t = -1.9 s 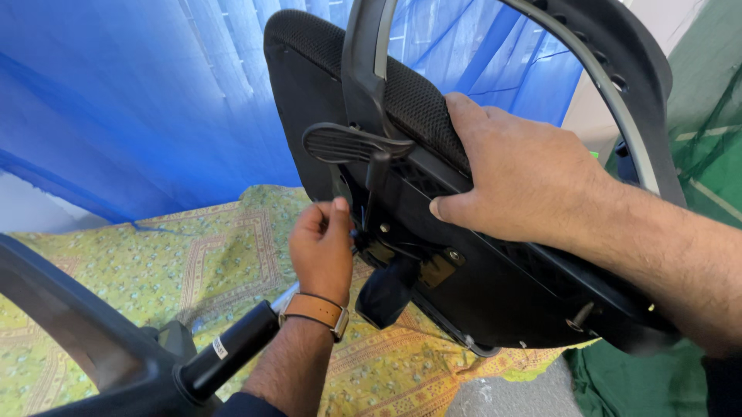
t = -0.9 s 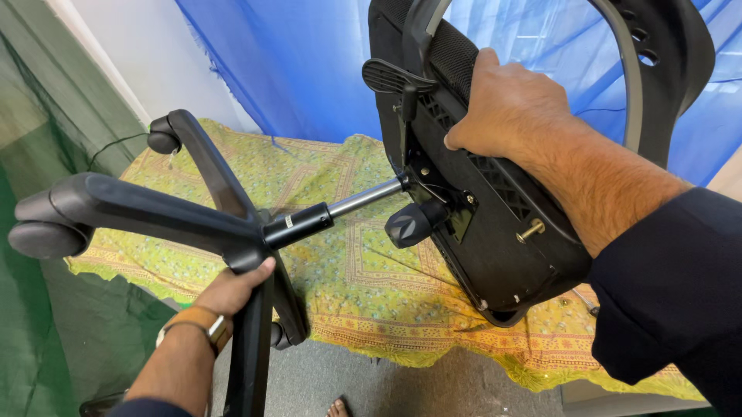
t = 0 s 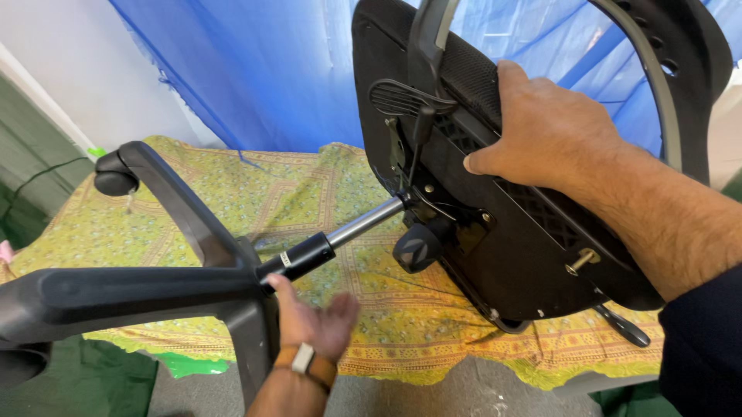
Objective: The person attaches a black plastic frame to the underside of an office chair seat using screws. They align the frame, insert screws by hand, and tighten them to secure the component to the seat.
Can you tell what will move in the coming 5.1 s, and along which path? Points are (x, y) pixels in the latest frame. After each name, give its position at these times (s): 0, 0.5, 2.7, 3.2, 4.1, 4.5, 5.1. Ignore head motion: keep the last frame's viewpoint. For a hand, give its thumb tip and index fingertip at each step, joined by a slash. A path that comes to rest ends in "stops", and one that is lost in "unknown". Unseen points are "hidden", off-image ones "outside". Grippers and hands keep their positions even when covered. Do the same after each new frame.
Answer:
black office chair: (458, 197) (460, 202) (430, 173) (263, 100) (432, 239) (421, 234) (426, 234)
left hand: (271, 280)/(319, 310) (253, 248)/(272, 246) outside outside (600, 70)/(595, 47) (595, 75)/(584, 59) (612, 90)/(610, 33)
right hand: (478, 167)/(514, 66) (475, 168)/(519, 99) (470, 206)/(452, 220) (382, 277)/(369, 265) (345, 294)/(314, 309) (330, 305)/(324, 306) (363, 286)/(342, 307)

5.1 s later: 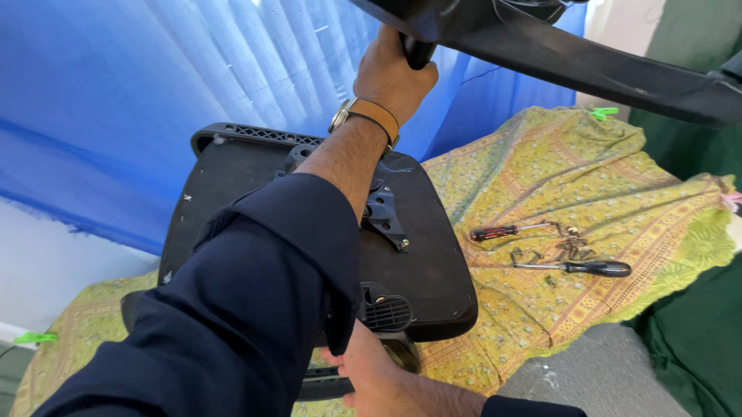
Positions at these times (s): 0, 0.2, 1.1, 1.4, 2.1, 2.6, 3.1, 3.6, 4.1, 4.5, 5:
black office chair: (359, 237) (361, 229) (313, 176) (311, 199) (320, 203) (294, 205) (270, 227) (265, 252) (265, 256) (246, 249) (267, 247)
brass screw with washer: (259, 219) (259, 219) (259, 219) (259, 219) (259, 219) (259, 219) hidden hidden hidden hidden (214, 222)
left hand: (429, 65)/(405, 28) (435, 79)/(421, 39) (485, 104)/(477, 61) (442, 194)/(430, 174) (226, 245)/(186, 207) (239, 245)/(204, 208) (241, 254)/(205, 266) (227, 294)/(165, 301) (221, 268)/(153, 260) (248, 290)/(234, 298) (231, 263)/(235, 253)
right hand: (333, 309)/(327, 339) (337, 302)/(325, 336) (368, 286)/(344, 313) (365, 274)/(351, 307) (374, 264)/(349, 318) (304, 227)/(308, 203) (274, 203)/(278, 199) (255, 201)/(260, 192) (241, 211)/(240, 210) (240, 213)/(235, 210) (246, 205)/(249, 202)

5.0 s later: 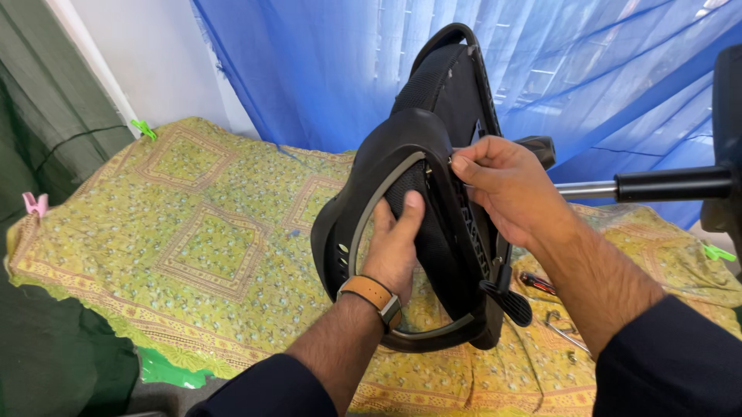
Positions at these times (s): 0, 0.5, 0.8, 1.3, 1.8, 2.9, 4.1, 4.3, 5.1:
black office chair: (441, 203) (446, 204) (455, 200) (460, 186) (490, 183) (570, 166) (627, 179) (586, 167) (564, 181)
brass screw with washer: (452, 162) (460, 165) (473, 164) (489, 154) (534, 149) (633, 150) hidden hidden hidden
left hand: (411, 196)/(401, 184) (418, 175)/(415, 169) (433, 162)/(415, 175) (428, 160)/(432, 163) (448, 148)/(448, 160) (573, 140)/(553, 135) (641, 137)/(608, 138) (593, 107)/(554, 123) (565, 140)/(548, 150)
right hand: (458, 158)/(460, 157) (465, 161)/(439, 149) (471, 159)/(448, 148) (474, 161)/(473, 149) (502, 157)/(508, 148) (597, 168)/(607, 164) (658, 166)/(666, 171) (618, 130)/(624, 138) (592, 148)/(597, 149)

